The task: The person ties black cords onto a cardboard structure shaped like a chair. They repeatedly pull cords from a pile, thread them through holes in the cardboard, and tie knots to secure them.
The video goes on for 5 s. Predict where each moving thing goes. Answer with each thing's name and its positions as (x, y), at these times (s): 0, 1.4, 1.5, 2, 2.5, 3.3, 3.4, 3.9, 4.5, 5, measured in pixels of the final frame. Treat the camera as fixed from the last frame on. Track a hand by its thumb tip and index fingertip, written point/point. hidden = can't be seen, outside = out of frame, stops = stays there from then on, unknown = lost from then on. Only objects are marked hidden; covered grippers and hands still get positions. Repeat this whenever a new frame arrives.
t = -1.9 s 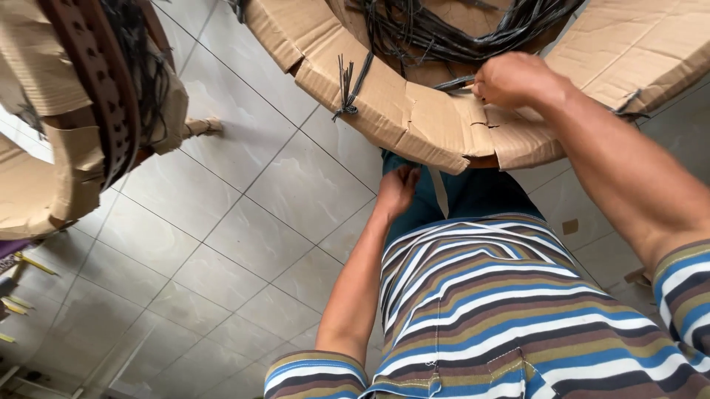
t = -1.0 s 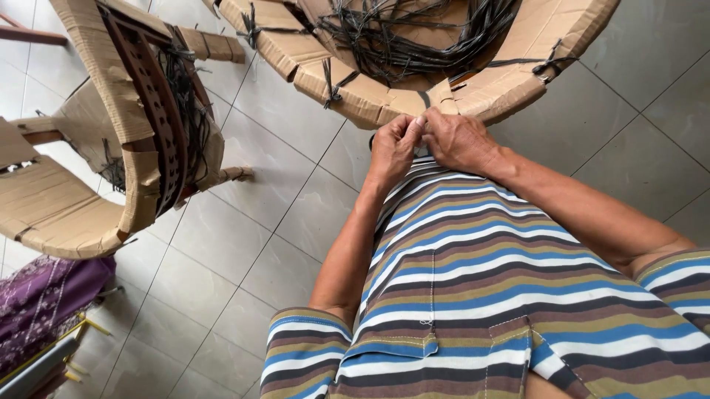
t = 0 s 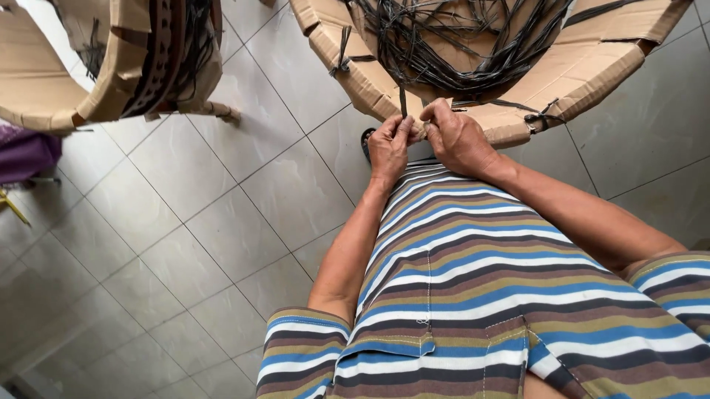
black plastic cord: (404, 109) (424, 113) (424, 113) (412, 120) (398, 117) (414, 129) (415, 131) (414, 126) (418, 119) (427, 110)
left hand: (411, 120)/(415, 123) (410, 120)/(416, 125) (410, 117)/(415, 126) (403, 113)/(401, 129) (397, 108)/(392, 103) (420, 136)/(412, 135) (426, 133)/(412, 132) (407, 135)/(405, 147) (407, 141)/(411, 154) (422, 120)/(422, 116)
right hand: (428, 126)/(425, 117) (444, 90)/(444, 88) (438, 97)/(428, 82) (410, 127)/(413, 110) (404, 126)/(406, 117) (414, 125)/(417, 131) (413, 124)/(418, 130) (417, 116)/(417, 113) (436, 102)/(444, 106) (442, 91)/(448, 93)

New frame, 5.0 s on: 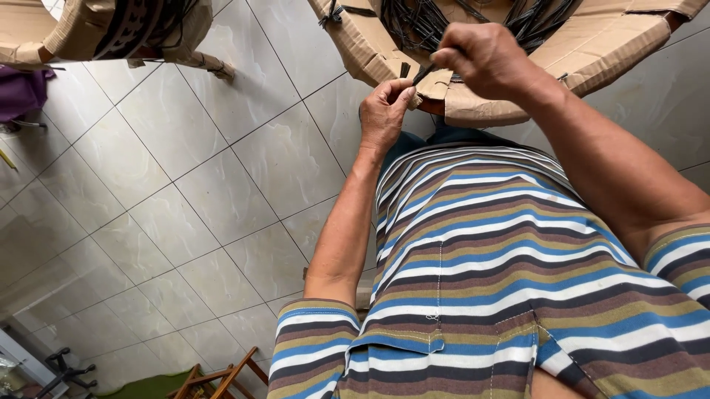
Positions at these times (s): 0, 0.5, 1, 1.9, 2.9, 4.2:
black plastic cord: (418, 76) (410, 74) (397, 82) (387, 76) (403, 89) (404, 94)
left hand: (413, 87)/(413, 83) (415, 84)/(415, 86) (403, 78)/(398, 76) (400, 93)/(383, 68) (406, 91)/(398, 84) (396, 107)/(398, 108)
right hand: (435, 55)/(442, 59) (408, 61)/(399, 59) (409, 78)/(408, 83) (404, 86)/(399, 80) (398, 81)/(406, 94) (407, 70)/(417, 80)

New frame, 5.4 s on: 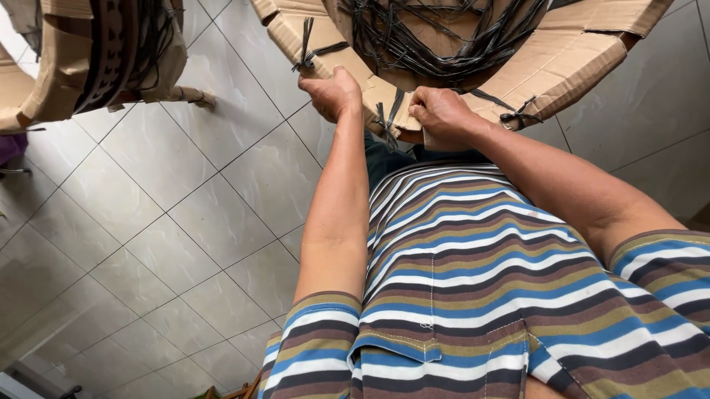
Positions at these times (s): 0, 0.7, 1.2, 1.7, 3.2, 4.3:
black plastic cord: hidden hidden (449, 57) (401, 34) (419, 126) (397, 87)
left hand: (337, 72)/(309, 75) (332, 73)/(310, 86) (331, 69)/(308, 81) (334, 67)/(309, 81) (372, 83)/(406, 74) (385, 91)/(386, 70)
right hand: (412, 107)/(411, 111) (452, 55)/(451, 49) (459, 53)/(463, 54) (429, 83)/(415, 74) (428, 147)/(411, 153) (421, 110)/(412, 111)

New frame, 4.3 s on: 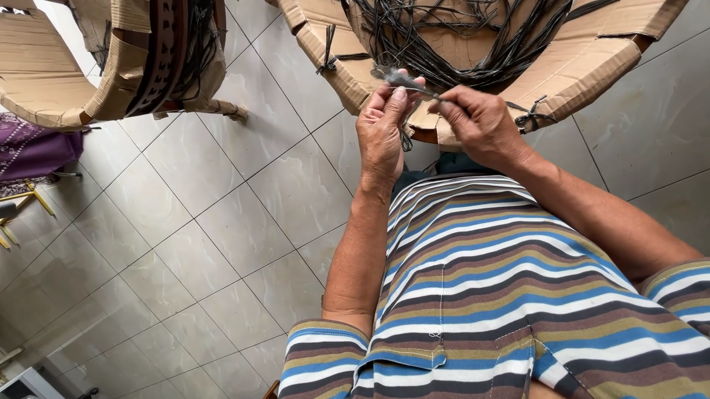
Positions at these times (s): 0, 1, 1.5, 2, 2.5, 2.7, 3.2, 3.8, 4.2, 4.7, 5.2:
black plastic cord: (415, 88) (435, 112) (385, 89) (428, 83) (452, 89) (422, 108) (463, 67) (565, 74) (460, 6) (408, 70) (406, 71)
left hand: (404, 92)/(405, 73) (430, 115)/(427, 113) (273, 107)/(287, 121) (315, 126)/(323, 141) (382, 110)/(389, 123) (415, 102)/(415, 117) (362, 126)/(364, 144) (338, 133)/(347, 140) (348, 137)/(353, 139) (382, 121)/(385, 119) (378, 114)/(383, 115)
right hand: (437, 108)/(428, 110) (445, 112)/(437, 123) (513, 67)/(510, 88) (613, 22)/(625, 28) unknown

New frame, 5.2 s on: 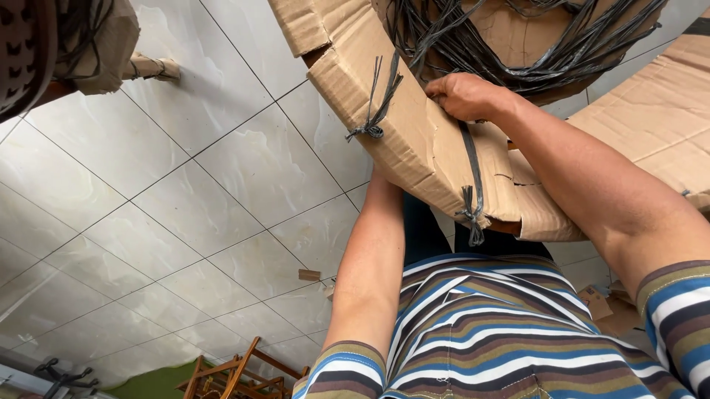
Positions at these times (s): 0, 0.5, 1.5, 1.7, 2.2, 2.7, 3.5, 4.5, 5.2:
black plastic cord: (422, 61) (358, 152) (339, 194) (393, 210) (413, 189) (412, 156) (438, 147) (392, 163) (405, 181)
left hand: (375, 112)/(383, 114) (310, 144)/(325, 147) (256, 215)/(295, 220) (360, 226)/(387, 235) (386, 179)/(413, 191) (386, 166)/(399, 146) (415, 165)/(423, 156) (388, 134)/(375, 158) (393, 177)/(387, 171)
right hand: (443, 101)/(422, 108) (474, 86)/(478, 112) (472, 130)/(464, 142) (425, 181)/(415, 160) (406, 206)/(402, 207) (409, 173)/(405, 194) (423, 186)/(421, 177) (398, 185)/(398, 164) (409, 179)/(410, 184)

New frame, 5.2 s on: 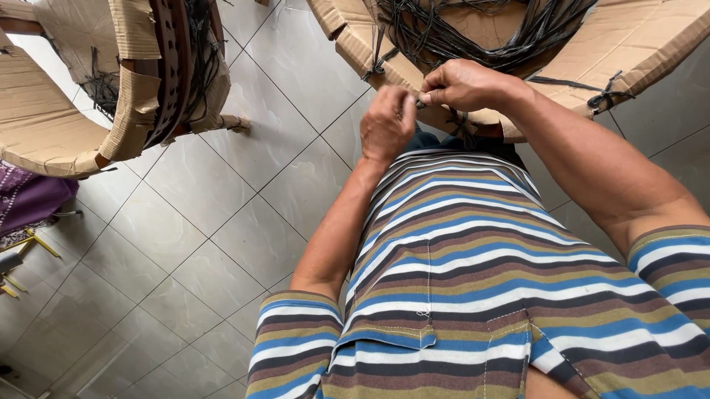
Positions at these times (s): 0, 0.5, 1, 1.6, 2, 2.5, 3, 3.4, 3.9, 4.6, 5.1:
black plastic cord: (419, 101) (419, 94) (417, 100) (431, 93) (440, 87) (424, 78) (414, 78) (413, 76) (408, 78) (422, 98) (422, 96)
left hand: (409, 95)/(404, 94) (416, 102)/(411, 112) (409, 118)/(402, 133) (413, 95)/(425, 104) (426, 95)/(429, 89) (425, 95)/(424, 99) (419, 84)/(418, 90) (413, 87)/(402, 70) (414, 96)/(403, 64) (421, 102)/(418, 89) (419, 99)/(414, 103)
right hand: (422, 101)/(425, 108) (418, 96)/(420, 100) (425, 82)/(431, 87) (445, 80)/(451, 87) (464, 70)/(469, 81) (436, 70)/(422, 58) (426, 85)/(423, 87) (419, 85)/(424, 88) (422, 91)/(417, 87) (420, 88)/(424, 98) (421, 86)/(423, 94)

